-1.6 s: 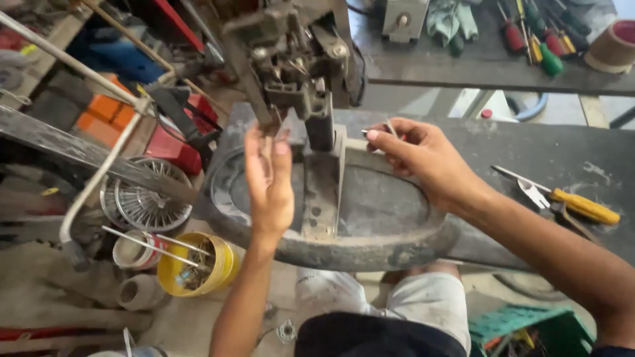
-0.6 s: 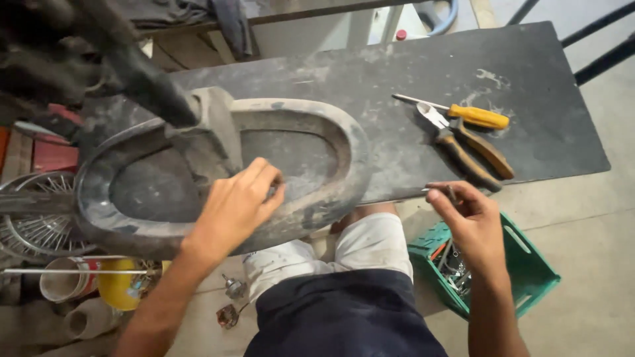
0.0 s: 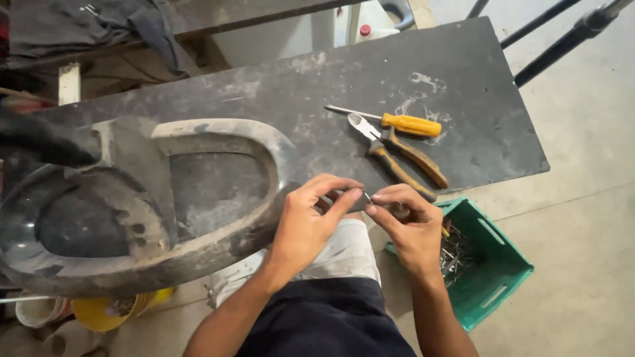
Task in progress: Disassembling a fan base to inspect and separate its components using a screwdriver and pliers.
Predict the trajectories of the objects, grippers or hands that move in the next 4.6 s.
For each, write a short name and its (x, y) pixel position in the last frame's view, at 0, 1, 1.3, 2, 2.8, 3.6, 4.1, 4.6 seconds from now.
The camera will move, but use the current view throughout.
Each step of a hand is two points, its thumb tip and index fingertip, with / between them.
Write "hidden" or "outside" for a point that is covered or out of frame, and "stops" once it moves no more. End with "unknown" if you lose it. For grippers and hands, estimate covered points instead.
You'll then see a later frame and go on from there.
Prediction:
stubby orange screwdriver: (399, 210) (375, 224) (359, 231) (345, 221) (359, 218) (453, 79) (423, 81) (333, 124)
small metal screw: (367, 196) (348, 210) (340, 215) (330, 225) (326, 222) (366, 138) (384, 98) (384, 98)
left hand: (359, 190)/(360, 185) (344, 213)/(342, 210) (335, 218)/(332, 216) (320, 231)/(322, 226) (320, 227)/(324, 222) (394, 88)/(392, 83) (376, 144)/(365, 118) outside
right hand: (363, 208)/(373, 199) (347, 217)/(352, 210) (343, 222)/(347, 215) (332, 228)/(342, 223) (353, 216)/(354, 212) (424, 92)/(429, 68) (434, 70)/(433, 69) (383, 56)/(386, 50)

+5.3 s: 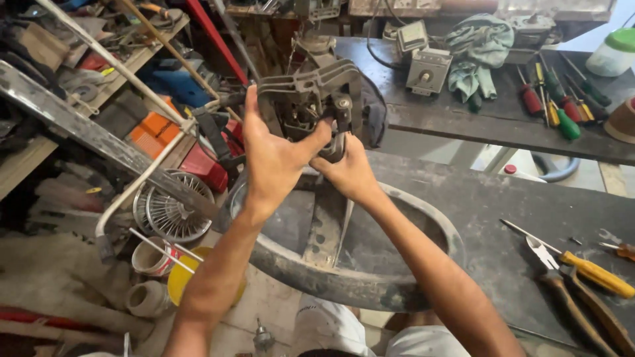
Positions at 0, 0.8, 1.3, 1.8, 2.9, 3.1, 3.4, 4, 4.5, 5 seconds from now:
black fan stand with oval base: (332, 186) (333, 187) (332, 186) (332, 184) (322, 196) (322, 192) (323, 186) stops
yellow-handled screwdriver: (571, 259) (571, 259) (571, 259) (571, 259) (572, 257) (588, 262) (540, 196) (404, 173) (396, 153) (397, 154)
left hand: (323, 121)/(257, 83) (332, 137)/(310, 89) (294, 115)/(289, 114) (247, 150)/(256, 119) (302, 276)/(292, 263) (326, 283)/(312, 270) (331, 279)/(317, 266) (328, 284)/(317, 267) stops
right hand: (310, 155)/(330, 159) (311, 161)/(320, 150) (309, 162)/(315, 156) (311, 164)/(317, 152) (589, 274)/(585, 254) (600, 282)/(599, 253) (539, 224)/(544, 185) (402, 190)/(389, 164) (403, 177)/(377, 153) (391, 175)/(389, 149)

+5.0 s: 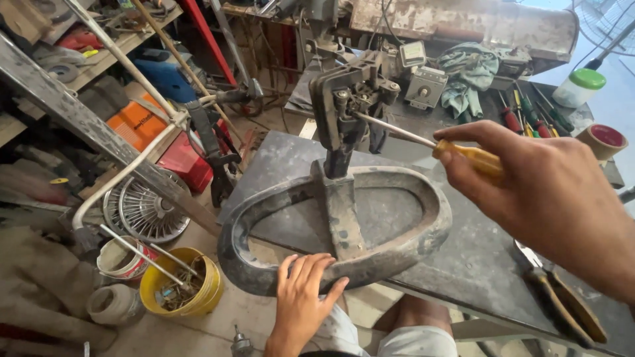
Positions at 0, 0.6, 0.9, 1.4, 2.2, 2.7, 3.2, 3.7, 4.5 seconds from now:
black fan stand with oval base: (336, 185) (337, 186) (339, 187) (338, 187) (332, 187) (353, 177) (401, 144) (340, 177) (331, 183)
yellow-handled screwdriver: (449, 151) (436, 134) (381, 67) (409, 80) (465, 155) (482, 258) (490, 265) stops
left hand: (346, 280)/(334, 264) (346, 280)/(334, 263) (348, 281)/(335, 264) (347, 281)/(334, 265) (338, 276)/(332, 264) (279, 185)/(271, 163) (397, 119)/(369, 53) (354, 108)/(332, 48) (325, 69)/(281, 17)
right hand: (447, 169)/(441, 146) (476, 166)/(426, 126) (433, 70)/(421, 95) (476, 95)/(423, 88) (468, 163)/(447, 147) (479, 264)/(482, 245) (480, 263)/(498, 249) (388, 285)/(389, 244) (386, 299)/(375, 266)

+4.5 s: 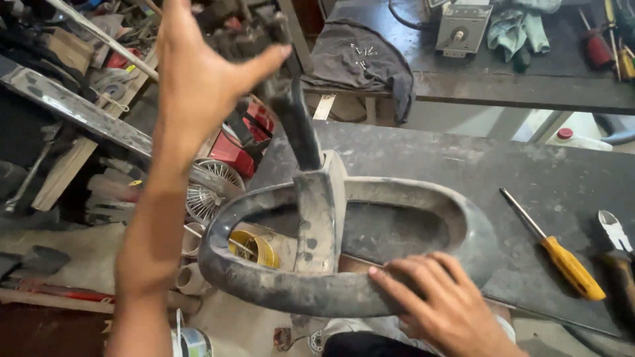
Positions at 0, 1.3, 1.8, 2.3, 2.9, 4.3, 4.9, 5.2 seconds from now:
black fan stand with oval base: (317, 180) (340, 183) (352, 169) (442, 99) (495, 112) (501, 120) (499, 125) (500, 131)
yellow-handled screwdriver: (553, 246) (553, 246) (553, 246) (553, 246) (553, 246) (554, 236) (543, 244) (533, 224)
left hand: (282, 51)/(212, 4) (339, 120)/(323, 107) (354, 110)/(343, 104) (355, 101)/(353, 121) (358, 123)/(340, 158) (460, 158)/(445, 152) (464, 157)/(460, 127) (463, 161)/(458, 139)

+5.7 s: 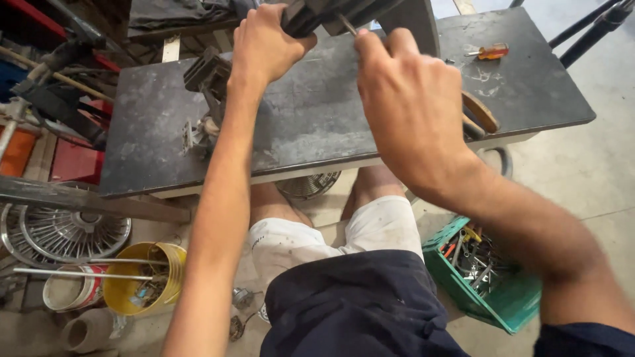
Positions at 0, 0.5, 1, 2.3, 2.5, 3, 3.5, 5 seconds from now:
black fan stand with oval base: (337, 10) (351, 15) (358, 24) (366, 44) (363, 47) (361, 46) stops
yellow-handled screwdriver: (362, 42) (394, 96) (397, 104) (404, 134) (404, 133) (398, 136) stops
left hand: (311, 41)/(293, 40) (324, 49)/(301, 47) (321, 59)/(304, 51) (311, 72)/(307, 74) (314, 67)/(305, 75) (324, 64)/(305, 70) (324, 65)/(305, 72) (324, 60)/(306, 69)
right hand: (368, 61)/(366, 44) (390, 87)/(389, 88) (387, 117)/(378, 96) (391, 131)/(377, 147) (380, 137)/(381, 141) (381, 137)/(381, 147) (385, 141)/(379, 142) (390, 136)/(379, 144)

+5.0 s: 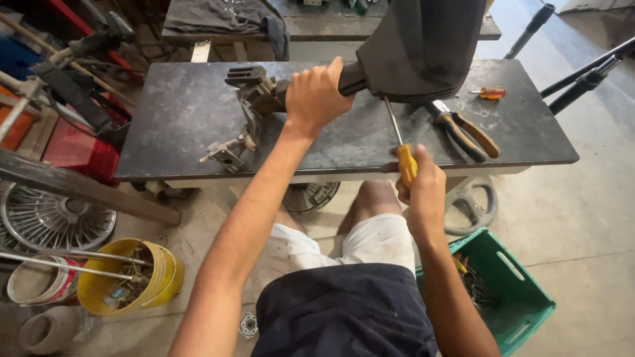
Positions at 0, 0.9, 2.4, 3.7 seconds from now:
black fan stand with oval base: (384, 67) (382, 68) (384, 64) (360, 91)
yellow-handled screwdriver: (404, 154) (404, 153) (401, 151) (458, 142)
left hand: (352, 78)/(335, 84) (351, 80)/(334, 84) (355, 75)/(336, 81) (316, 110)/(309, 93)
right hand: (409, 148)/(396, 157) (401, 157)/(404, 151) (390, 150)/(400, 141) (419, 138)/(466, 104)

